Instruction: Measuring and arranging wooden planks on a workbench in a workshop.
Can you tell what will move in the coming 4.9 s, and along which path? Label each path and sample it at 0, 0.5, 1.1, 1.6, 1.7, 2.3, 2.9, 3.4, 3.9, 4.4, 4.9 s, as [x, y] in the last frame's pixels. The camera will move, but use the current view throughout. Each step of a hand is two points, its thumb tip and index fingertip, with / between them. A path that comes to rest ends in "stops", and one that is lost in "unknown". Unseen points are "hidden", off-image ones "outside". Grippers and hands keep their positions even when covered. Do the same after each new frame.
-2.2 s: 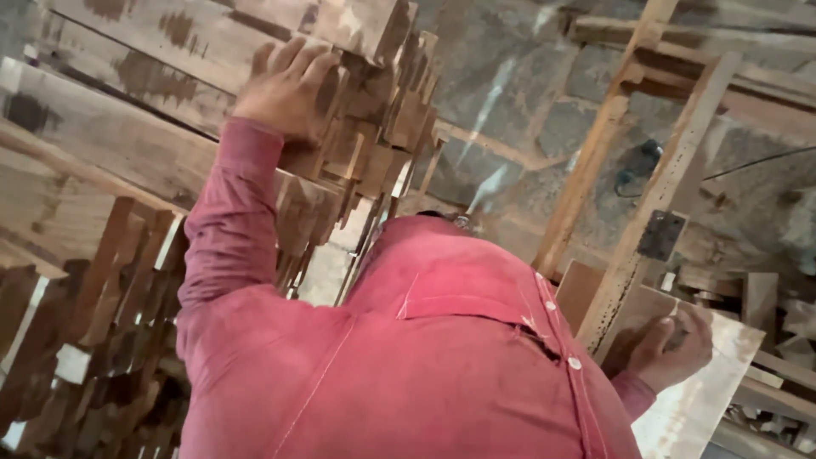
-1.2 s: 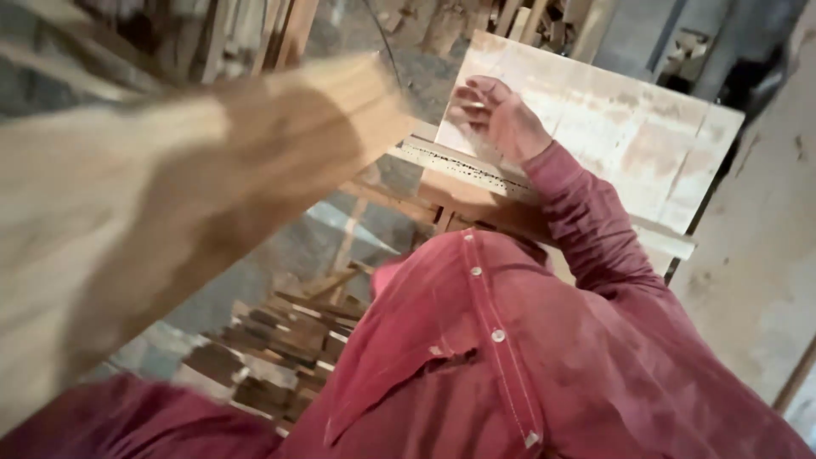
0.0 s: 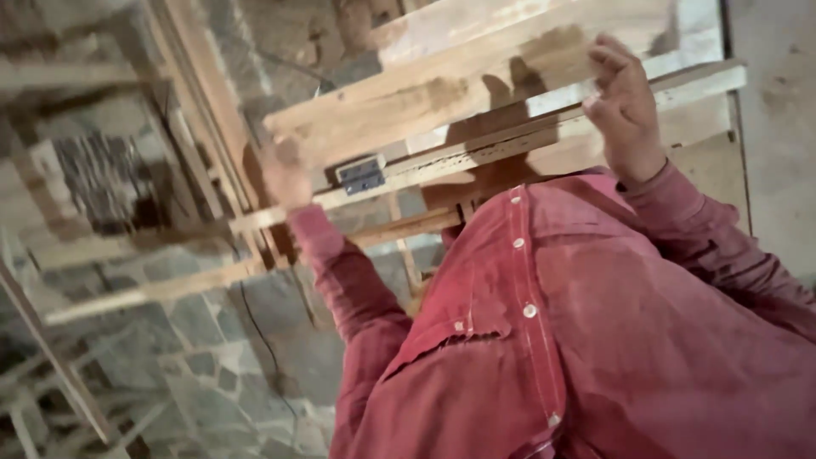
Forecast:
wide pale wooden plank: [465, 74] [510, 61] [526, 79] [506, 80] [510, 83] [516, 85] [521, 61] [528, 45] [508, 5] [527, 82] [528, 87]
wooden sliding saw sled with fence: [535, 121] [535, 121] [535, 121] [535, 121] [535, 121] [535, 121] [573, 13] [595, 6] outside [592, 61] [453, 155]
hinged wooden stop block: [360, 173] [352, 157] [352, 144] [353, 146] [360, 147] [386, 133] [410, 145] stops
left hand: [290, 143]/[280, 133] [364, 157]/[316, 144] [361, 158]/[324, 138] [354, 154]/[320, 135] [356, 157]/[323, 137] [413, 157]/[350, 103] [479, 148]/[476, 67] [477, 132]/[475, 53] [467, 95]/[456, 9] [491, 165]/[485, 81] [501, 120]/[477, 106]
right hand: [586, 94]/[594, 54] [475, 82]/[479, 39] [483, 101]/[497, 47] [517, 90]/[543, 35] [521, 89]/[548, 33] [517, 89]/[548, 28] [538, 70]/[542, 41] [548, 59]/[549, 42] [525, 21]/outside [579, 119]/[569, 108] [579, 141]/[596, 108]

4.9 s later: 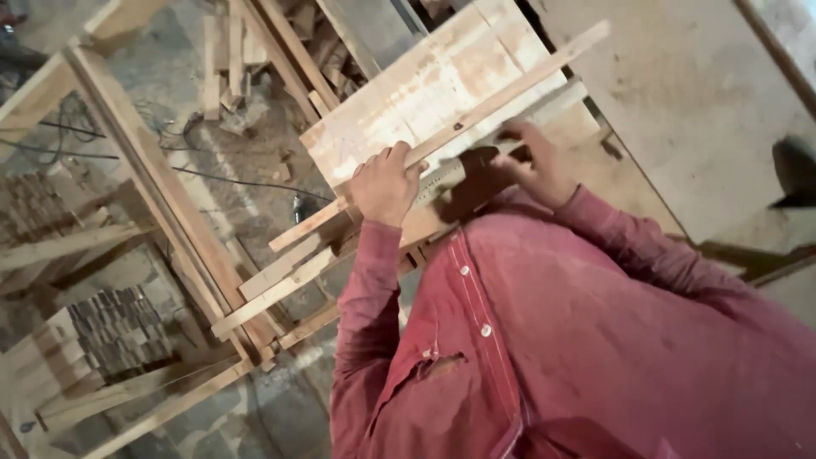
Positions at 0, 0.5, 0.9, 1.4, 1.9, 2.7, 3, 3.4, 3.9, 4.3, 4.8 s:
wide pale wooden plank: [440, 138] [351, 113] [425, 159] [449, 162] [451, 156] [433, 143] [433, 140] [437, 134] [424, 112] [431, 149] [433, 191]
wooden sliding saw sled with fence: [440, 121] [440, 121] [440, 121] [440, 121] [440, 121] [415, 126] [414, 123] [420, 118] [418, 97] [433, 126] [432, 179]
hinged wooden stop block: [334, 232] [311, 247] [295, 258] [278, 269] [282, 257] [305, 251] stops
left hand: [427, 169]/[405, 163] [425, 190]/[407, 170] [309, 275]/[273, 272] [292, 253]/[270, 249] [284, 243]/[277, 241] [409, 216]/[394, 151] [412, 218]/[399, 154] [416, 210]/[396, 146] [401, 179]/[381, 116] [423, 216]/[398, 153] [424, 202]/[419, 175]
right hand: [498, 168]/[502, 138] [395, 166]/[406, 74] [438, 189]/[403, 149] [447, 182]/[423, 157] [418, 171]/[409, 153] [415, 158]/[420, 111] [432, 137]/[431, 117] [438, 128]/[433, 120] [403, 106]/[401, 83] [421, 160]/[425, 122] [446, 195]/[450, 189]

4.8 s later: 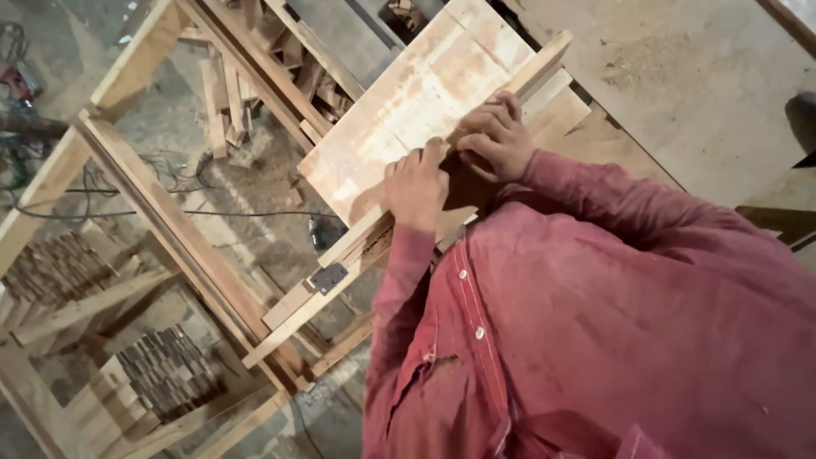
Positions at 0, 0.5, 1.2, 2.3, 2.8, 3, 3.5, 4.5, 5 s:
wide pale wooden plank: [446, 153] [345, 42] [184, 211] hidden hidden [325, 109] [254, 55] hidden hidden
hinged wooden stop block: [328, 277] [328, 277] [328, 277] [328, 277] [328, 277] [328, 277] [328, 277] [404, 249] [395, 259]
left hand: [439, 168]/[429, 140] [366, 130]/[331, 122] [306, 238]/[301, 224] unknown
right hand: [461, 154]/[465, 146] [480, 138]/[492, 75] [485, 177]/[469, 161] [508, 186]/[471, 169] [501, 148]/[447, 101] [412, 218]/[393, 171] [276, 34]/[274, 45] [413, 280]/[389, 256] [409, 276]/[385, 262]

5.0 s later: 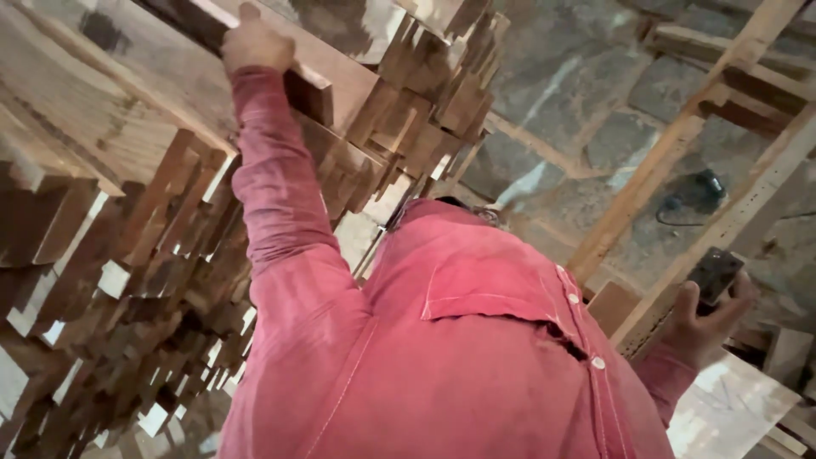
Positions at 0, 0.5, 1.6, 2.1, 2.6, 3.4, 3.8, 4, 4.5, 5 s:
narrow rough-edged stained plank: [223, 38] [201, 45] outside [792, 408] [776, 386] [773, 376] [763, 400] [765, 397] [766, 398] [778, 414]
wooden sliding saw sled with fence: [714, 414] [714, 414] [714, 414] [714, 414] [714, 414] [714, 414] [714, 414] [714, 414] outside [809, 416]
hinged wooden stop block: [714, 274] [699, 283] hidden [803, 286] [807, 263] outside [792, 223] [787, 213] [737, 187] [737, 187]
left hand: [284, 35]/[249, 4] [240, 38]/[228, 37] outside [786, 359]/[808, 358] [792, 279]/outside outside [808, 268]/outside [797, 263]/outside [770, 312]/outside [732, 370]/outside
right hand: [691, 289]/[734, 278] [682, 293]/[723, 282] outside [735, 410]/[778, 432] [754, 373]/[808, 391] [766, 381]/[805, 401] [758, 408]/[783, 429] [761, 406]/[788, 430] [766, 411]/[786, 429] [779, 423]/[793, 432]

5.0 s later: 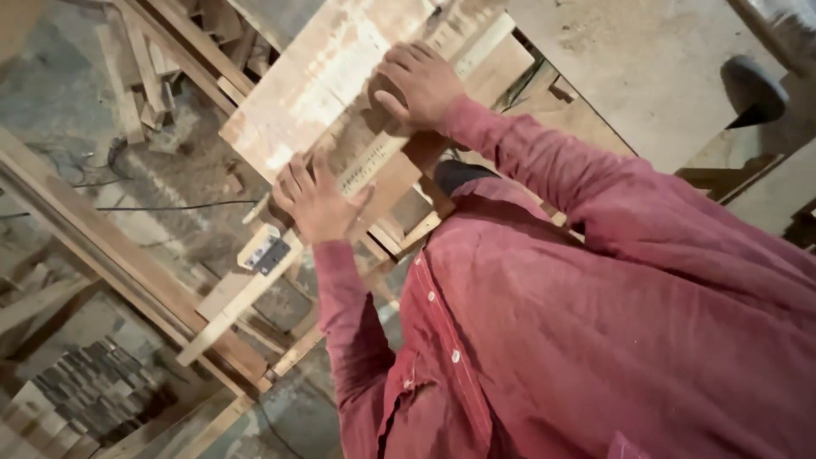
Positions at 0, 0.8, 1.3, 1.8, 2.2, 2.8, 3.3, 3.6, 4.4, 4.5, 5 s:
narrow rough-edged stained plank: [376, 112] [365, 92] [394, 147] [421, 96] [158, 202] [399, 136] [402, 138] [387, 139] [356, 145] [355, 139] [324, 126]
wooden sliding saw sled with fence: [357, 89] [347, 56] [385, 107] [386, 123] [386, 123] [386, 123] [386, 123] [386, 123] [337, 119] [333, 118] [308, 101]
hinged wooden stop block: [264, 250] [264, 250] [264, 250] [264, 250] [264, 250] [264, 250] [245, 313] [250, 297] [282, 324] stops
left hand: [374, 187]/[320, 151] [368, 176]/[313, 140] [371, 209]/[326, 190] [369, 178]/[344, 167] [351, 180]/[332, 165] [271, 331]/[252, 332] [256, 299]/[232, 302] [259, 287]/[227, 293] [365, 207]/[308, 178] [361, 204]/[306, 177] [342, 189]/[280, 153]
right hand: [383, 97]/[383, 69] [363, 104]/[374, 52] [418, 132]/[403, 110] [405, 176]/[418, 115] [266, 203]/[203, 135] [405, 168]/[367, 131] [373, 160]/[361, 142] [354, 166]/[346, 152] [353, 147]/[341, 131] [351, 142]/[341, 128] [331, 118]/[314, 104]

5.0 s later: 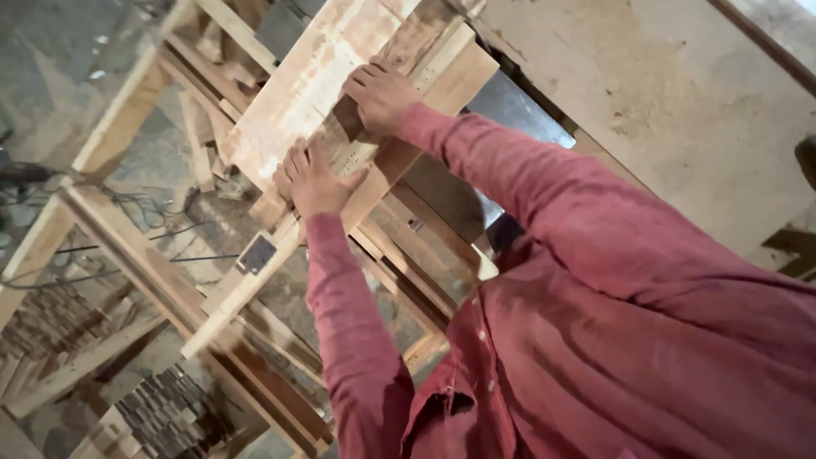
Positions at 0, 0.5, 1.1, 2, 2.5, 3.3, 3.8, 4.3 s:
narrow rough-edged stained plank: [357, 115] [402, 164] [402, 117] [184, 40] [240, 97] [286, 145] [208, 151] [107, 186]
wooden sliding saw sled with fence: [344, 102] [390, 150] [405, 165] stops
left hand: [369, 172]/[319, 138] [417, 223]/[360, 192] [376, 157]/[368, 151] [255, 57]/[213, 23] unknown
right hand: [363, 107]/[349, 95] [417, 160]/[396, 144] [466, 183]/[453, 184] [471, 166]/[462, 162] [476, 175]/[469, 174] [382, 244]/[361, 187] [277, 187]/[268, 161] [398, 182]/[384, 164]

